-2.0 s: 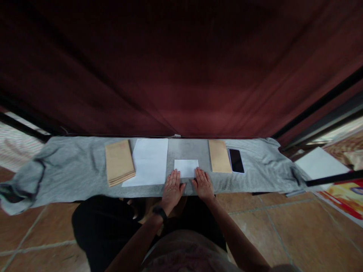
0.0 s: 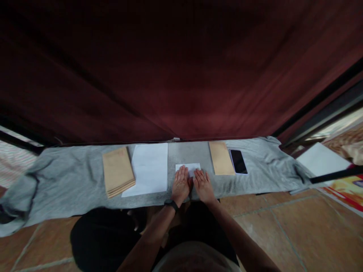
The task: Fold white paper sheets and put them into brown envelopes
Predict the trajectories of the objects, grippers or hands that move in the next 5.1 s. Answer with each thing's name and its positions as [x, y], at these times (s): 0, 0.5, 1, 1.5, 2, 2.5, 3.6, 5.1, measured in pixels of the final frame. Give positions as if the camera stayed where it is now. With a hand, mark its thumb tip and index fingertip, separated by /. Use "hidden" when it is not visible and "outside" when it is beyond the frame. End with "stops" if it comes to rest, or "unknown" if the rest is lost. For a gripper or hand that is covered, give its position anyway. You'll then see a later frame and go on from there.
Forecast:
left hand: [188, 180]/[187, 169] [187, 180]/[184, 169] [191, 183]/[184, 170] [186, 172]/[186, 166] [183, 178]/[180, 181] [178, 186]/[175, 182] [186, 191]/[186, 179] [185, 183]/[184, 171]
right hand: [194, 181]/[192, 173] [196, 176]/[198, 166] [201, 171]/[200, 170] [199, 167]/[196, 166] [199, 174]/[197, 170] [199, 175]/[198, 170] [189, 189]/[189, 178] [190, 183]/[189, 173]

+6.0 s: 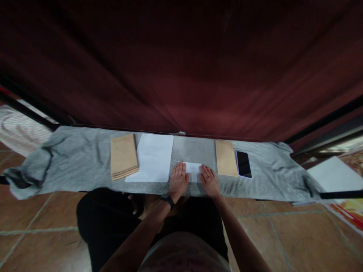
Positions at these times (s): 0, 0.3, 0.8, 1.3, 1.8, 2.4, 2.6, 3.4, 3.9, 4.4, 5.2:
left hand: [188, 176]/[186, 165] [201, 191]/[202, 180] [203, 195]/[204, 183] [203, 195]/[205, 182] [194, 185]/[194, 174] [194, 176]/[194, 166] [193, 175]/[191, 165] [190, 177]/[188, 165] [185, 179]/[184, 168] stops
right hand: [202, 176]/[200, 168] [203, 176]/[200, 169] [202, 167]/[202, 161] [204, 163]/[202, 160] [199, 183]/[198, 173] [199, 183]/[198, 173] [200, 183]/[198, 173] [196, 187]/[198, 175] [195, 182]/[196, 171] [198, 175]/[200, 165] [200, 174]/[203, 164]

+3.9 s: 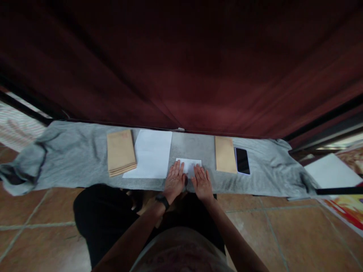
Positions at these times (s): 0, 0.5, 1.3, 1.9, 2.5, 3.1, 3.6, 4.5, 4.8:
folded white paper: [188, 168] [189, 168] [188, 168] [188, 168] [188, 168] [197, 159] [195, 166] [192, 168] [194, 169]
left hand: [183, 175]/[183, 164] [184, 175]/[183, 164] [184, 178]/[183, 166] [186, 183]/[184, 171] [180, 170]/[176, 163] [179, 165]/[183, 165] [185, 173]/[179, 162] [179, 167]/[180, 154] [180, 169]/[180, 156]
right hand: [193, 178]/[195, 168] [196, 172]/[199, 162] [199, 170]/[202, 161] [195, 176]/[197, 166] [196, 176]/[198, 166] [198, 168]/[195, 164] [199, 174]/[192, 175] [193, 173]/[191, 165] [192, 173]/[190, 165]

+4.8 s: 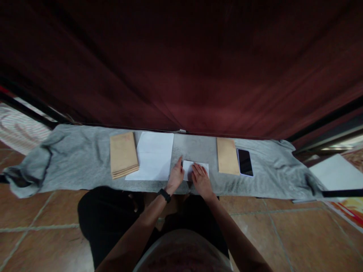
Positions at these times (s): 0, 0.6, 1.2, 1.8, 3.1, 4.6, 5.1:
left hand: [181, 171]/[182, 157] [182, 173]/[186, 164] [196, 178]/[192, 167] [191, 176]/[190, 166] [192, 178]/[191, 166] [195, 177]/[192, 166] [191, 178]/[188, 166]
right hand: [194, 174]/[191, 166] [194, 176]/[192, 167] [195, 177]/[192, 167] [194, 175]/[195, 166] [194, 175]/[194, 166] [199, 176]/[201, 166] [198, 176]/[201, 166]

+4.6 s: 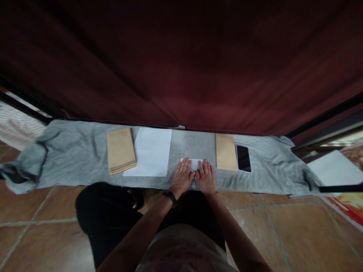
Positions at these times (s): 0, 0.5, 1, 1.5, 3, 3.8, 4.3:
left hand: [193, 173]/[190, 162] [189, 174]/[186, 162] [188, 174]/[186, 163] [189, 175]/[186, 163] [190, 184]/[190, 173] [191, 188]/[190, 177] [187, 192]/[186, 177]
right hand: [197, 172]/[199, 162] [196, 172]/[199, 162] [193, 174]/[195, 164] [194, 180]/[196, 169] [192, 175]/[192, 166] [188, 169]/[186, 161] [188, 169]/[187, 160]

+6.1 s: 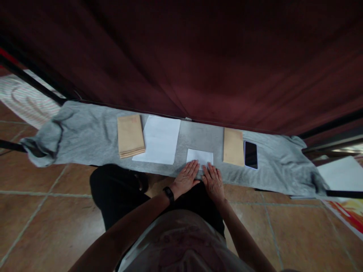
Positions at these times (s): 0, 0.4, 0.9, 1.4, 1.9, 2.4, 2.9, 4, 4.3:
brown envelope: [130, 133] [130, 133] [130, 133] [130, 133] [130, 133] [130, 133] [121, 130] [168, 153] [170, 158]
left hand: [199, 181]/[200, 166] [195, 179]/[194, 163] [198, 165]/[196, 154] [196, 164]/[196, 153] [193, 164]/[190, 153] [166, 150]/[161, 139] [127, 143]/[114, 140] [177, 163]/[174, 164] [175, 167]/[172, 169]
right hand: [204, 178]/[203, 167] [206, 179]/[206, 168] [207, 179]/[207, 168] [199, 164]/[200, 155] [199, 164]/[201, 155] [199, 165]/[201, 155] [199, 165]/[201, 155] [189, 159]/[186, 157] [187, 166]/[184, 165]

